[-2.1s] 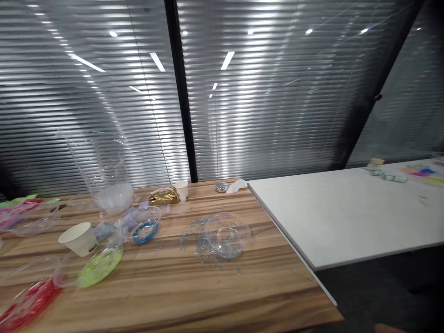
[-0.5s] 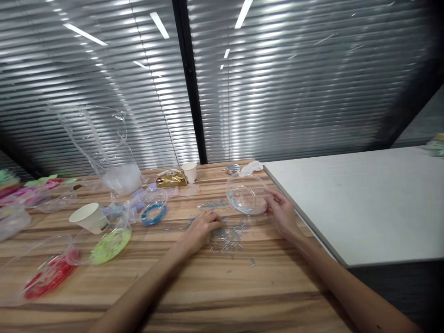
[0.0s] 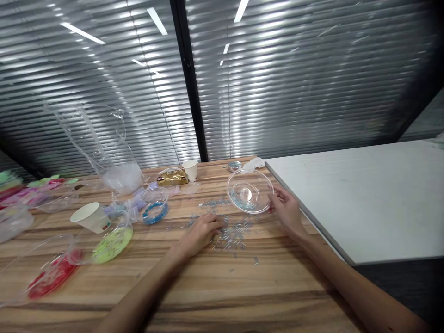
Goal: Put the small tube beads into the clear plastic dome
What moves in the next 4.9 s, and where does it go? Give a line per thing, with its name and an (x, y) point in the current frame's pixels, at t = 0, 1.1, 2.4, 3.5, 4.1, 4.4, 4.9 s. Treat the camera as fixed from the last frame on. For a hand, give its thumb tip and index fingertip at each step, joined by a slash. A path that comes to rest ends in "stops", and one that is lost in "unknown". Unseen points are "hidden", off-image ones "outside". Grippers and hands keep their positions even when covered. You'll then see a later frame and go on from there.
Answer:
clear plastic dome: (250, 191) (247, 197) (245, 199) (244, 200) (242, 203) (241, 204) (239, 207)
left hand: (219, 229)/(227, 228) (212, 232)/(218, 235) stops
right hand: (267, 193)/(267, 187) (264, 195)/(265, 191) (263, 196)/(263, 192) (262, 197)/(261, 192) (259, 198)/(258, 194) (258, 199)/(256, 195) (257, 201)/(254, 196)

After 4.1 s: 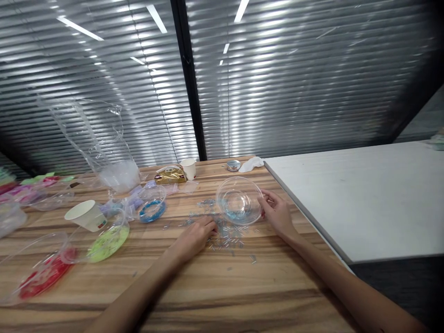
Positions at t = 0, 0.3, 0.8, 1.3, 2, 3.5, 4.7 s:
clear plastic dome: (240, 202) (239, 203) (237, 205) (236, 208) (236, 210) stops
right hand: (258, 197)/(257, 192) (257, 197)/(255, 193) (255, 199)/(252, 195) (254, 200)/(250, 196) (252, 201)/(248, 199) stops

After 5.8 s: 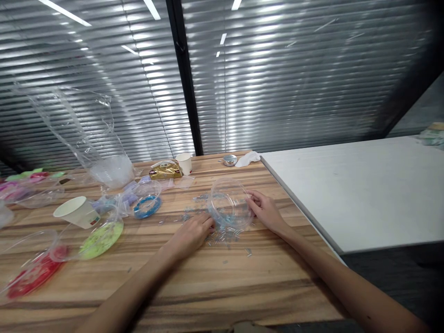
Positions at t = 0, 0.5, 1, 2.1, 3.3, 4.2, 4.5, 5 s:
clear plastic dome: (230, 206) (230, 206) (230, 207) (230, 206) (230, 206) (231, 203) (234, 196) (238, 193)
left hand: (213, 228)/(215, 231) (213, 228)/(214, 230) (215, 229)/(215, 231) (215, 229)/(215, 231) (216, 229)/(217, 229) (213, 228)/(212, 233) (212, 226)/(211, 232) (206, 221)/(211, 225)
right hand: (246, 198)/(241, 194) (245, 199)/(241, 195) (246, 199)/(241, 194) (246, 200)/(241, 194) (245, 201)/(240, 194) (247, 198)/(243, 191) (252, 195)/(248, 188) (257, 192)/(253, 186)

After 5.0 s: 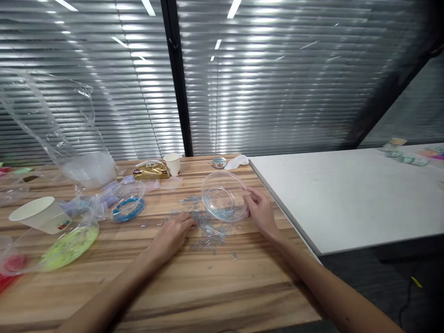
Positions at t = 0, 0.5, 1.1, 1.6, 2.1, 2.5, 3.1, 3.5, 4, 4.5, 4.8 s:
clear plastic dome: (225, 196) (225, 197) (223, 200) (221, 204) (218, 209) stops
right hand: (245, 196)/(240, 189) (244, 196)/(240, 189) (243, 195)/(239, 189) (242, 196)/(237, 191) (237, 199)/(232, 194) (236, 201)/(231, 197) stops

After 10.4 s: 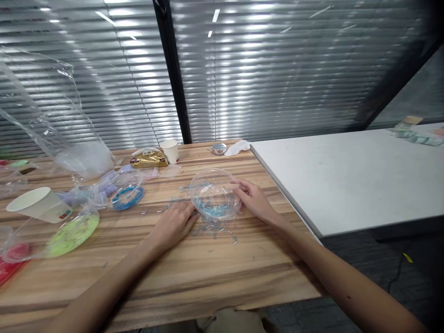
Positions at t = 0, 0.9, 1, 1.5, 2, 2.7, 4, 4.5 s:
left hand: (198, 214)/(197, 214) (198, 214)/(197, 215) (198, 214)/(197, 215) (198, 214)/(197, 213) (196, 211)/(197, 214) (199, 214)/(195, 215) (187, 206)/(192, 206) (191, 209)/(194, 208)

